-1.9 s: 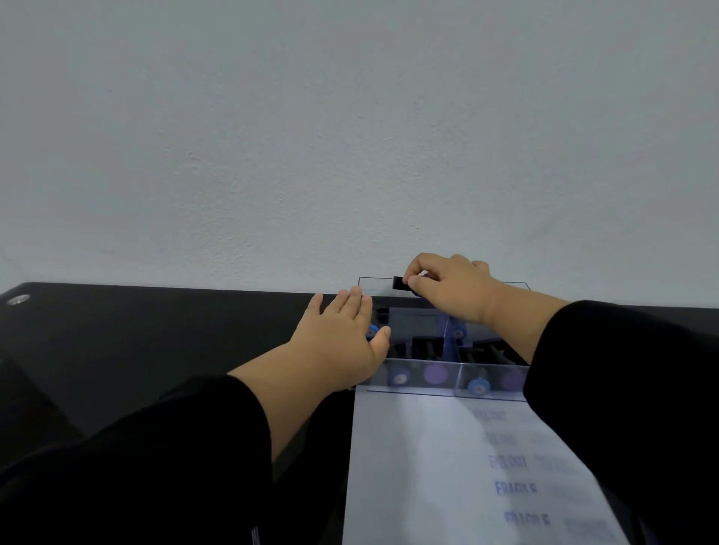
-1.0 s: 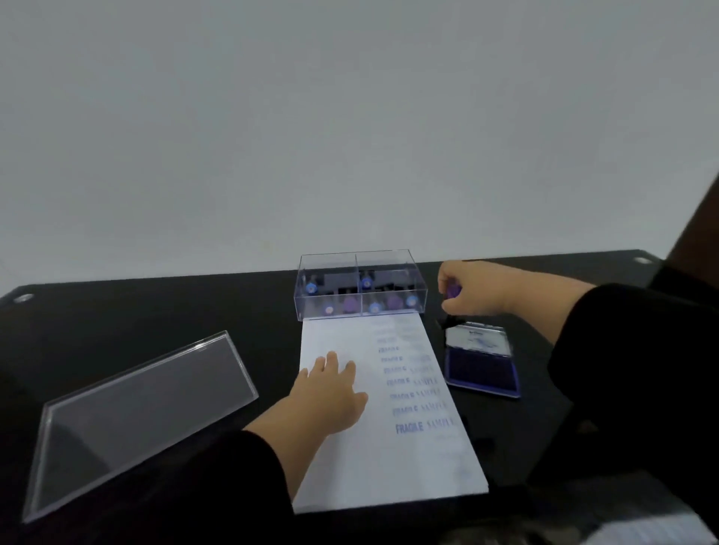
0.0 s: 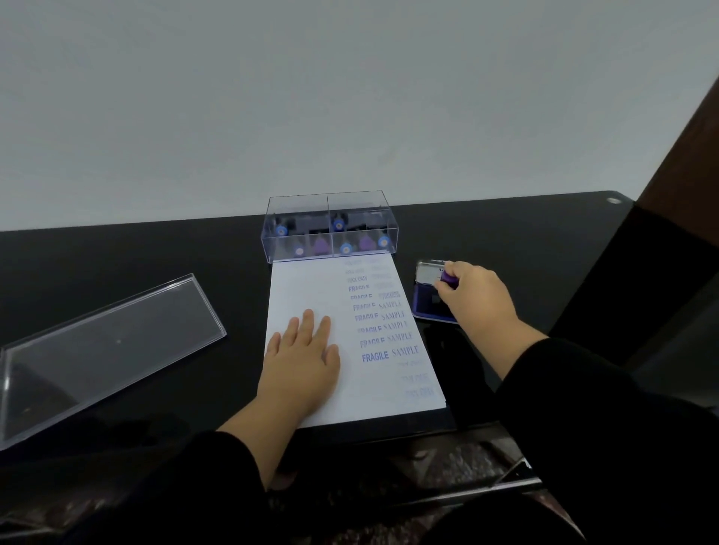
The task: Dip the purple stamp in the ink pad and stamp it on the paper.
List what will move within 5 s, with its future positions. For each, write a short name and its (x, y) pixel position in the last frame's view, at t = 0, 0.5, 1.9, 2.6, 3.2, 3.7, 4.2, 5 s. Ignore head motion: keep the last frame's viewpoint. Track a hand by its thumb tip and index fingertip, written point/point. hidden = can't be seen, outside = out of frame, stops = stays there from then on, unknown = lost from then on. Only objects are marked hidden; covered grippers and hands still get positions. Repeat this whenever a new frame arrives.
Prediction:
purple-topped black rubber stamp: (447, 287) (445, 288) (385, 349) (377, 358) (406, 335) (434, 318) (423, 321) (453, 284)
right hand: (443, 278)/(448, 270) (442, 283)/(448, 273) (373, 347)/(375, 310) (366, 356)/(364, 324) (393, 337)/(397, 310) (427, 312)/(440, 287) (415, 316)/(427, 288) (443, 282)/(449, 264)

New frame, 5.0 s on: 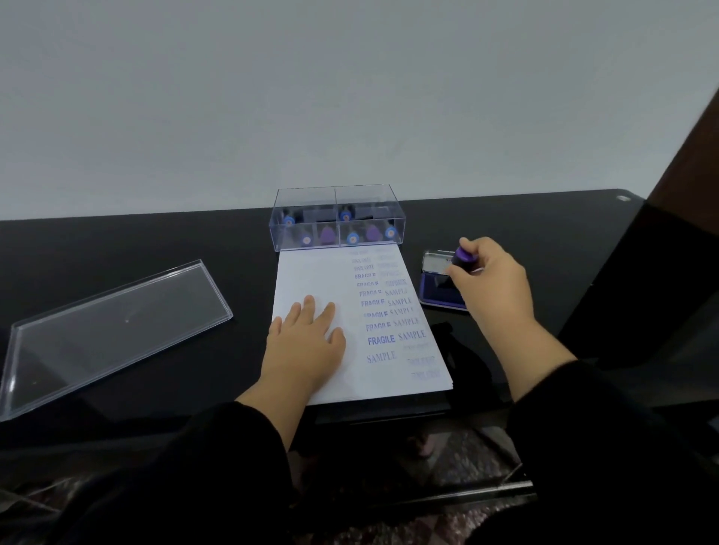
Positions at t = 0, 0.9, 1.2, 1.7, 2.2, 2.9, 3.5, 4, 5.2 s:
purple-topped black rubber stamp: (461, 266) (453, 273) (458, 273) (425, 301) (392, 343) (391, 353) (434, 316) (433, 317) (433, 301)
right hand: (451, 264)/(457, 246) (449, 273)/(456, 248) (453, 269)/(459, 249) (413, 299)/(420, 269) (381, 342)/(379, 310) (380, 352)/(377, 327) (419, 315)/(429, 297) (418, 316)/(430, 300) (420, 303)/(429, 280)

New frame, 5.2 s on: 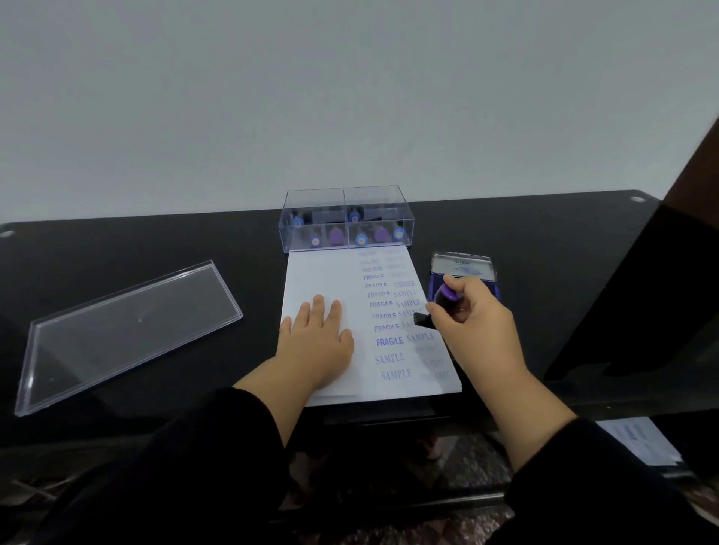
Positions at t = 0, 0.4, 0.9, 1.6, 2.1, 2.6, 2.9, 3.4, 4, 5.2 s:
purple-topped black rubber stamp: (442, 302) (465, 269) (459, 269) (458, 268) (424, 239) (354, 224) (346, 234) (344, 238) (356, 225) (377, 224)
left hand: (343, 326)/(333, 296) (344, 311)/(336, 286) (340, 286)/(330, 263) (338, 284)/(330, 262) (328, 284)/(317, 261) stops
right hand: (428, 304)/(438, 281) (455, 269)/(461, 249) (453, 263)/(458, 246) (450, 264)/(457, 245) (413, 237)/(420, 219) (346, 227)/(351, 215) (339, 236)/(342, 224) (339, 238)/(339, 225) (348, 226)/(353, 213) (370, 218)/(379, 205)

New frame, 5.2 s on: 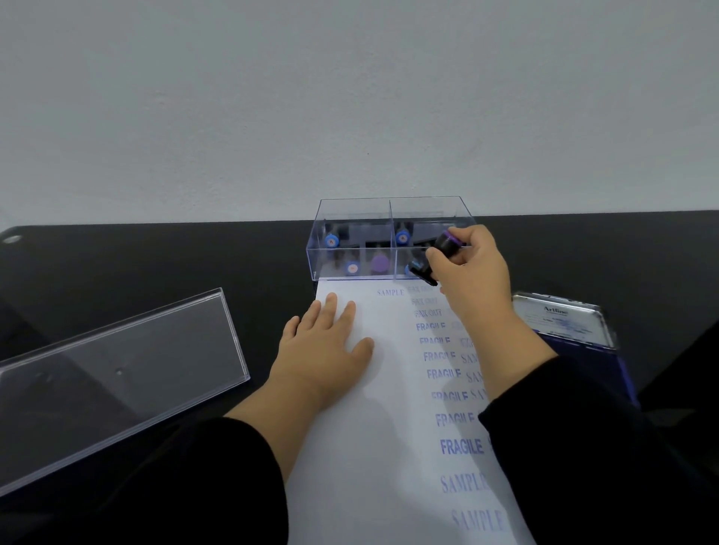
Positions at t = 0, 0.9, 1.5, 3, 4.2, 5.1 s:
purple-topped black rubber stamp: (439, 253) (497, 267) (565, 336) (451, 267) (393, 282) (445, 260)
right hand: (430, 244)/(444, 228) (485, 264)/(503, 246) (559, 332)/(567, 314) (439, 269)/(448, 250) (386, 282)/(388, 263) (435, 256)/(453, 237)

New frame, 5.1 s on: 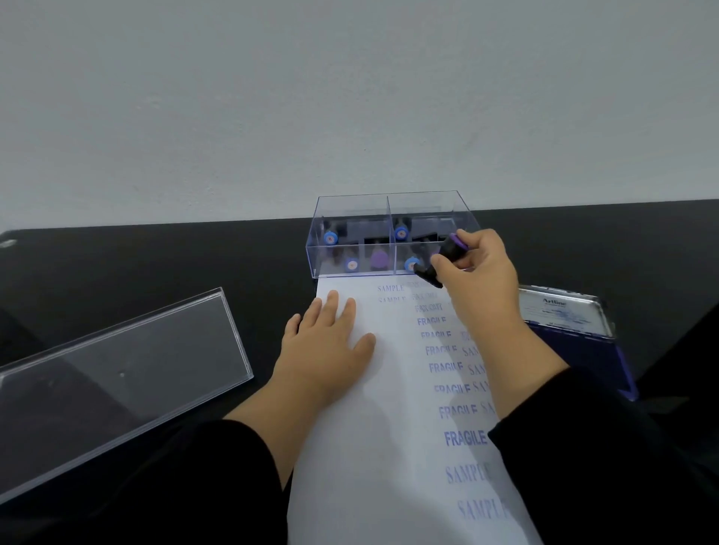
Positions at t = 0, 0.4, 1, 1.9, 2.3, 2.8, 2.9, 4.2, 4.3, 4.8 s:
purple-topped black rubber stamp: (445, 255) (444, 257) (442, 257) (457, 264) (523, 279) (571, 329) (572, 330) (490, 280) (473, 269) (402, 272)
right hand: (434, 251)/(452, 231) (433, 252)/(451, 232) (430, 253)/(448, 233) (446, 260)/(462, 239) (506, 280)/(517, 255) (564, 330)/(571, 312) (566, 329)/(570, 313) (479, 279)/(487, 260) (464, 271)/(472, 250) (392, 275)/(396, 255)

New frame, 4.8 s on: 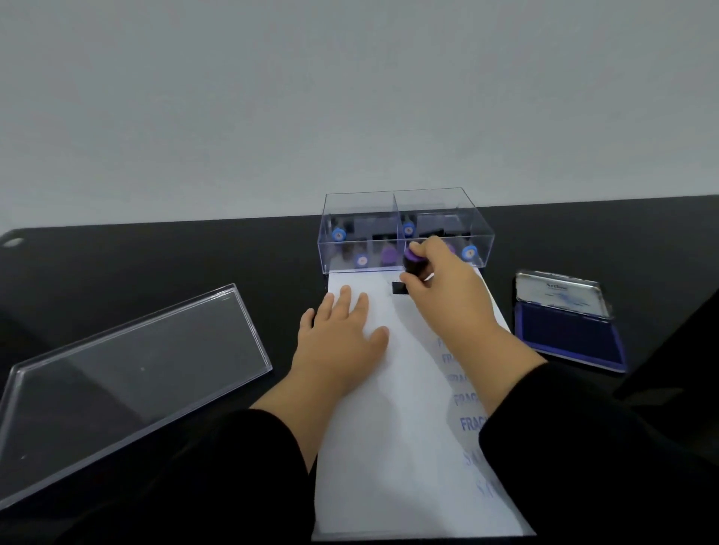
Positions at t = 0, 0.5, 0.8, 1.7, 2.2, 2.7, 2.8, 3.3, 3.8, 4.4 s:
purple-topped black rubber stamp: (413, 267) (407, 281) (407, 282) (451, 258) (455, 258) (451, 261) (450, 262) (454, 261) (502, 275) (573, 307)
right hand: (404, 270)/(408, 251) (401, 284)/(401, 267) (401, 283)/(401, 266) (438, 256)/(455, 240) (441, 255)/(457, 239) (436, 257)/(454, 240) (436, 257)/(454, 240) (441, 259)/(456, 242) (489, 277)/(499, 260) (568, 306)/(572, 287)

